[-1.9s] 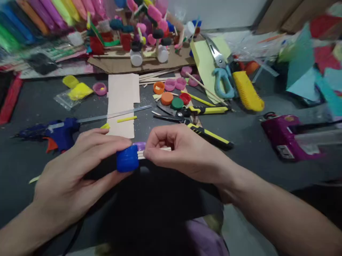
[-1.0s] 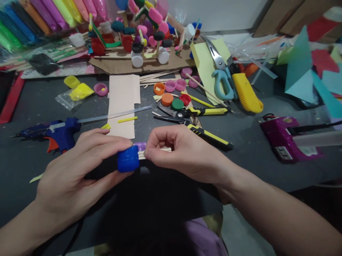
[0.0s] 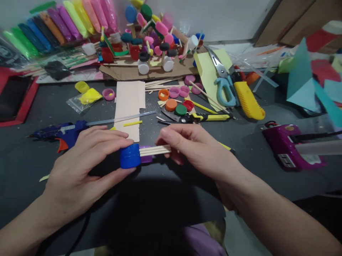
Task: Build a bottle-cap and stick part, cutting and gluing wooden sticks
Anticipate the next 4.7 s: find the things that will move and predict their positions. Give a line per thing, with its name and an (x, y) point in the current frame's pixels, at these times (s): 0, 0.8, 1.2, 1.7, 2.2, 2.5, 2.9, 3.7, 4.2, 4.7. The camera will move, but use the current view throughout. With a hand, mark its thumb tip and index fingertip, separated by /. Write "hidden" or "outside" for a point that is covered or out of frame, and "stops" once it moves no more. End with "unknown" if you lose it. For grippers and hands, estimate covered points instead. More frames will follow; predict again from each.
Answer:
blue bottle-cap piece with wooden sticks: (136, 154) (119, 138) (124, 143) (128, 149) (131, 152) (132, 161) (130, 159) (125, 157) (122, 159) (120, 159)
purple bottle-cap piece: (146, 158) (144, 154) (141, 155) (141, 155) (141, 155) (141, 155) (141, 155) (136, 157) (138, 158) (138, 149)
left hand: (130, 161)/(134, 145) (114, 148)/(111, 126) (118, 151)/(117, 132) (123, 156)/(128, 138) (126, 158)/(132, 142) (127, 163)/(132, 149) (129, 164)/(131, 150) (123, 162)/(125, 151) (119, 165)/(121, 154) (118, 162)/(120, 153)
right hand: (155, 130)/(161, 149) (142, 162)/(145, 140) (146, 144)/(147, 139) (152, 143)/(158, 144) (151, 146)/(156, 147) (149, 158)/(154, 154) (147, 153)/(150, 155) (143, 150)/(144, 155) (138, 151)/(139, 157) (137, 149)/(134, 154)

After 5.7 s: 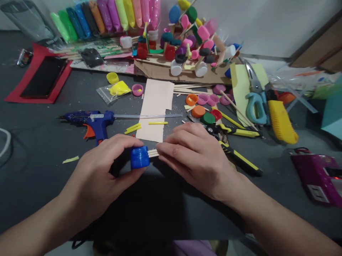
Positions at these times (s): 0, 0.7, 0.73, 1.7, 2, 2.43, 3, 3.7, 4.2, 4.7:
right hand: (160, 155)/(158, 152) (161, 154)/(158, 155) (161, 154)/(159, 155) (160, 156)/(158, 156) (159, 155)/(159, 158) (158, 153)/(159, 158) (159, 154)/(161, 159) (160, 152)/(161, 160) (158, 153)/(161, 159) (157, 153)/(158, 155)

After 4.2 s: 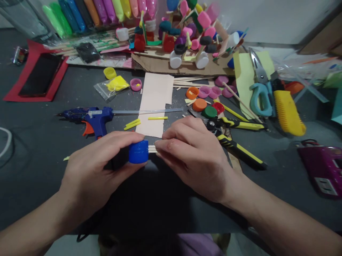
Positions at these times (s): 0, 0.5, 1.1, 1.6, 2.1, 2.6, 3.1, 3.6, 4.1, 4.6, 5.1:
blue bottle-cap piece with wooden sticks: (143, 151) (143, 151) (143, 151) (143, 151) (143, 151) (143, 151) (144, 151) (143, 148) (144, 147) (147, 147) (152, 147)
left hand: (139, 155)/(142, 139) (142, 154)/(142, 139) (142, 155)/(143, 140) (144, 155)/(143, 140) (142, 155)/(144, 139) (143, 155)/(144, 139) (142, 156)/(143, 140) (142, 153)/(142, 138) (142, 152)/(140, 137) (144, 152)/(143, 137) (146, 153)/(146, 136)
right hand: (158, 147)/(161, 154) (156, 148)/(158, 150) (157, 149)/(158, 151) (157, 148)/(158, 150) (157, 149)/(160, 154) (156, 148)/(160, 153) (157, 149)/(160, 153) (157, 149)/(157, 145) (162, 152)/(163, 133) (170, 161)/(167, 142) (178, 160)/(180, 150)

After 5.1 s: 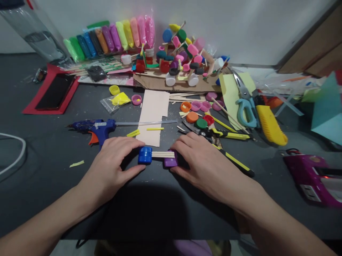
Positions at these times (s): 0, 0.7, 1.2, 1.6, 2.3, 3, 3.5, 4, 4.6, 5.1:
purple bottle-cap piece: (170, 161) (175, 151) (179, 150) (179, 148) (177, 144) hidden hidden hidden hidden hidden
left hand: (144, 160)/(144, 145) (144, 160)/(144, 144) (138, 161)/(137, 142) (141, 160)/(143, 146) (143, 162)/(145, 148) (144, 163)/(146, 150) stops
right hand: (172, 167)/(174, 158) (174, 160)/(183, 154) (171, 162)/(172, 140) (181, 157)/(180, 147) (166, 163)/(165, 151) (166, 154)/(164, 159) (163, 154)/(163, 159) stops

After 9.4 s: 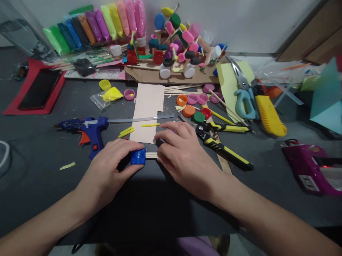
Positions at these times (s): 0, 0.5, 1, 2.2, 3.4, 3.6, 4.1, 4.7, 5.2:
blue bottle-cap piece with wooden sticks: (142, 156) (142, 156) (142, 156) (143, 155) (142, 142) (147, 139) (149, 143) stops
purple bottle-cap piece: (174, 132) (174, 132) (174, 132) (176, 130) (184, 144) (187, 144) (180, 138) (178, 142) (177, 140)
left hand: (141, 160)/(143, 148) (141, 161)/(142, 148) (141, 161)/(143, 148) (140, 160)/(142, 147) (139, 147)/(142, 133) (144, 144)/(148, 132) (145, 147)/(148, 136) stops
right hand: (158, 151)/(158, 157) (159, 151)/(159, 157) (159, 152)/(158, 158) (187, 124)/(181, 123) (186, 151)/(187, 143) (189, 152)/(192, 145) (182, 142)/(185, 140) (179, 145)/(181, 142) (178, 144)/(180, 141)

